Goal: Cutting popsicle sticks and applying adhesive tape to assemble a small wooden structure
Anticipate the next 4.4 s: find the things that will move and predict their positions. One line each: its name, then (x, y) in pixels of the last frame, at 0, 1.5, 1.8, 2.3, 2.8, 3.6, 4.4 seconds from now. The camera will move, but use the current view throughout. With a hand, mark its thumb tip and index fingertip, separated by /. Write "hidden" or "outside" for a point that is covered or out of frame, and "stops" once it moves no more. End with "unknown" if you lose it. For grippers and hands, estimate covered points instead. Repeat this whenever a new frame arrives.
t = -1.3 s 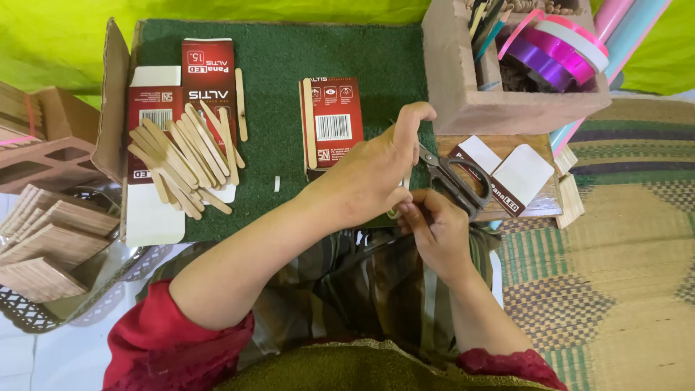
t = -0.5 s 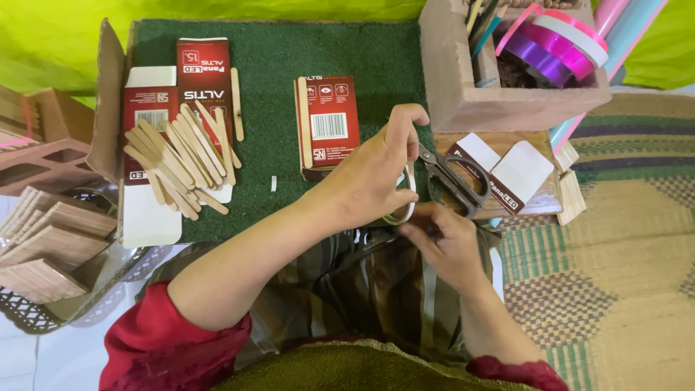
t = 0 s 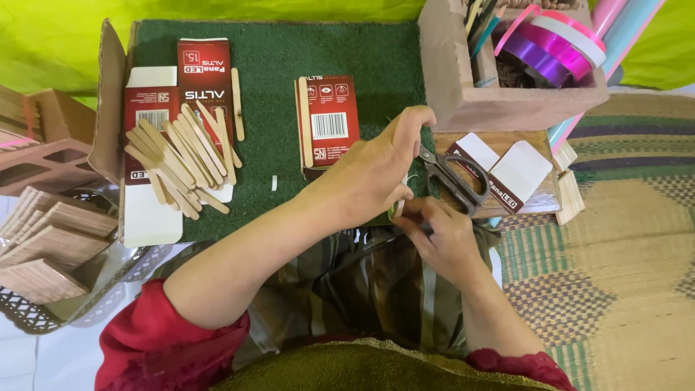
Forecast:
dark-handled scissors: (446, 174) (482, 199) (484, 197) (487, 195) (488, 194) (502, 210) (434, 161)
thin white tape roll: (399, 203) (399, 211) (399, 210) (399, 211) (398, 208) hidden (418, 180)
left hand: (403, 194)/(427, 130) (397, 192)/(445, 145) (399, 190)/(445, 146) (393, 192)/(446, 148) (401, 192)/(445, 135) (406, 193)/(439, 134) (404, 182)/(391, 111)
right hand: (393, 218)/(401, 213) (469, 226)/(482, 178) (469, 217)/(479, 174) (473, 216)/(479, 173) (474, 217)/(483, 175) (490, 235)/(498, 192) (436, 187)/(450, 165)

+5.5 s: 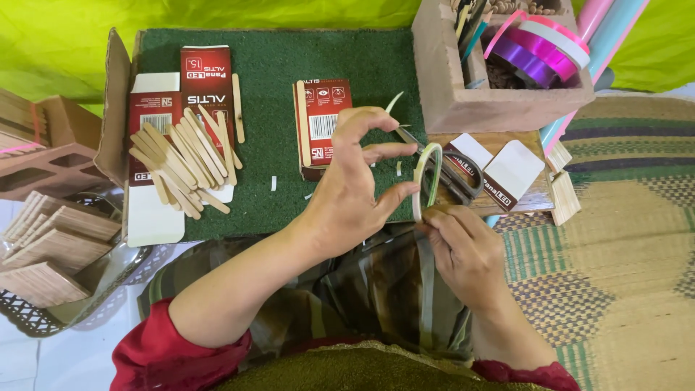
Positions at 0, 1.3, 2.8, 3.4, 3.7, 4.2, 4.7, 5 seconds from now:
dark-handled scissors: (443, 165) (443, 165) (438, 163) (482, 193) (475, 188) (469, 186) (472, 188) (484, 195)
thin white tape roll: (427, 181) (402, 199) (394, 190) (393, 193) (391, 193) (401, 183) (411, 172) (417, 166)
short white tape strip: (393, 102) (414, 87) (433, 84) (439, 88) (442, 91) (447, 98) (448, 102) (440, 102)
left hand: (419, 183)/(388, 123) (381, 169)/(415, 106) (390, 184)/(434, 102) (386, 174)/(439, 108) (378, 177)/(440, 111) (381, 169)/(447, 117) (380, 166)/(445, 119) (403, 181)/(439, 126)
right hand: (430, 221)/(427, 218) (413, 223)/(407, 227) (448, 190)/(450, 157) (463, 219)/(484, 168) (465, 205)/(477, 165) (463, 197)/(467, 165) (462, 203)/(479, 174) (470, 218)/(485, 179)

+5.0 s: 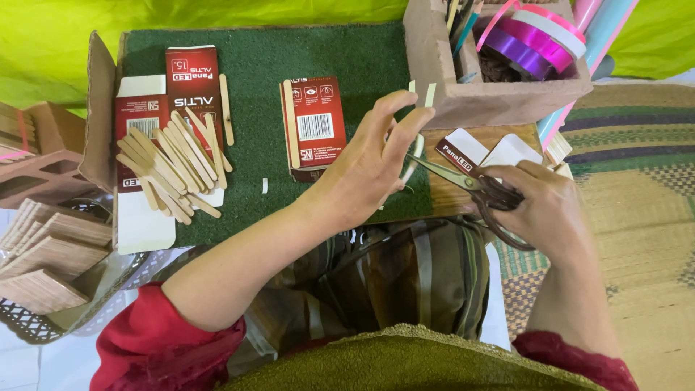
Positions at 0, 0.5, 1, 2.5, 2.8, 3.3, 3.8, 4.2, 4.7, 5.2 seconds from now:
dark-handled scissors: (479, 189) (486, 210) (454, 165) (449, 161) stops
wooden popsicle stick: hidden hidden hidden hidden hidden hidden (226, 155) (218, 165) (275, 191) (330, 200)
short white tape strip: (430, 95) (420, 134) (392, 142) (239, 211) (241, 211) (195, 199) (161, 188) (177, 182) (277, 207) (303, 215)
short white tape strip: (412, 88) (403, 117) (390, 130) (270, 221) (277, 219) (216, 205) (185, 192) (210, 201) (278, 223) (350, 221)
short white tape strip: hidden hidden hidden (295, 262) (289, 262) (243, 239) (211, 224) (221, 245) (257, 296) (293, 302)
left hand: (396, 177)/(429, 119) (405, 183)/(419, 157) (413, 202)/(392, 159) (275, 259)/(236, 231) (267, 252)/(237, 225) (218, 233)/(185, 209) (178, 212)/(154, 194) (190, 209)/(169, 186) (259, 240)/(264, 207) (289, 247)/(288, 210)
right hand: (466, 213)/(481, 172) (473, 231)/(491, 196) (457, 191)/(471, 158) (314, 210)/(304, 210) (296, 211)/(281, 208) (239, 182)/(235, 181) (228, 170)/(231, 149) (231, 189)/(225, 168) (301, 220)/(300, 196) (353, 220)/(357, 198)

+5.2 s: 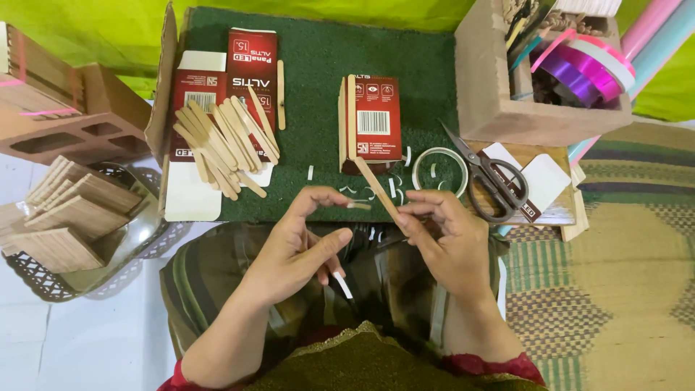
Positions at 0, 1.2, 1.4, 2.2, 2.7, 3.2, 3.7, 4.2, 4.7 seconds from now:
wooden popsicle stick: (380, 194) (372, 220) (374, 220) stops
short white tape strip: (359, 205) (357, 178) (355, 175) (356, 177) (351, 176) stops
short white tape strip: (397, 217) (373, 222) (373, 221) (375, 222) hidden hidden hidden (374, 219) (375, 218)
short white tape strip: (343, 286) (358, 276) (358, 273) (362, 270) (364, 267) (365, 264) (366, 262) stops
left hand: (345, 233)/(344, 199) (364, 227)/(348, 180) (365, 225)/(346, 176) (365, 224)/(346, 176) (365, 222)/(342, 177) stops
right hand: (401, 216)/(407, 196) (386, 236)/(376, 225) (391, 233)/(378, 222) (385, 231)/(379, 221) (383, 229)/(379, 222) (376, 227)/(380, 220) stops

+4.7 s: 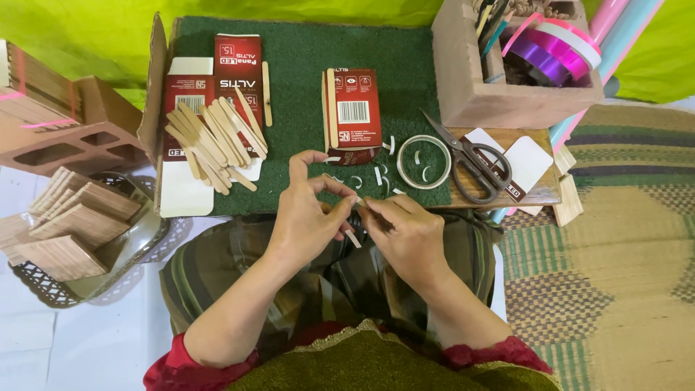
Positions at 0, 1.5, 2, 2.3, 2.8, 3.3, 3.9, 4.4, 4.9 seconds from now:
wooden popsicle stick: (362, 203) (359, 203) (358, 203) (358, 205) (356, 207) (356, 210) (360, 208) (377, 224) (384, 231)
short white tape strip: (331, 159) (325, 165) (325, 168) (325, 170) (324, 173) (323, 182) (305, 170) (360, 176) (369, 183)
short white tape strip: (359, 201) hidden (357, 202) (356, 204) (355, 206) (354, 209) (364, 209) (379, 224) (384, 230)
short white tape strip: (353, 239) (352, 239) (352, 237) (351, 239) (351, 241) (348, 214) (343, 179) (400, 207) (400, 200)
left hand: (349, 202)/(323, 161) (342, 205)/(316, 167) (345, 209)/(325, 176) (346, 209)/(322, 174) (344, 211)/(316, 179) (343, 214)/(323, 198) (342, 218)/(289, 178) (379, 232)/(348, 173) (386, 241)/(355, 179)
right hand: (364, 207)/(365, 206) (365, 205)/(363, 210) (363, 208)/(364, 212) (367, 209)/(363, 210) (365, 207)/(363, 213) (367, 211)/(363, 214) (375, 219)/(368, 218) (395, 227)/(393, 224) (397, 224)/(393, 224)

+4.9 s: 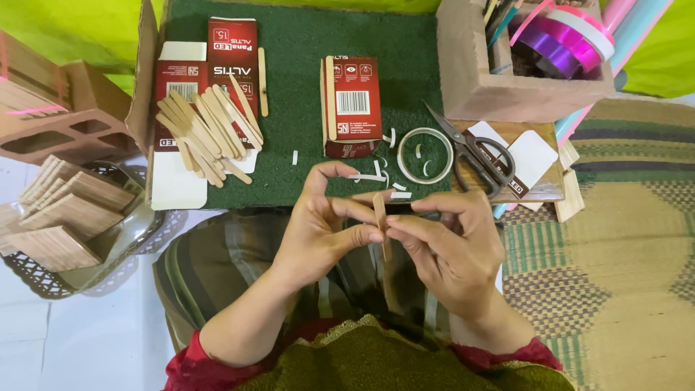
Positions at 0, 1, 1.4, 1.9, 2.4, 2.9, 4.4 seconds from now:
wooden popsicle stick: (383, 228) (387, 230) (383, 232) (387, 237) stops
short white tape strip: (383, 226) (394, 240) hidden hidden hidden hidden hidden
left hand: (385, 238)/(354, 173) (382, 226)/(357, 176) (378, 235)/(382, 213) (384, 239)/(365, 181) (385, 240)/(369, 184) (387, 247)/(371, 186) (385, 238)/(366, 181)
right hand: (396, 221)/(393, 221) (418, 256)/(419, 268) (443, 256)/(446, 269) (410, 235)/(412, 242) (406, 235)/(404, 239) (401, 235)/(402, 239) (397, 228)/(395, 227)

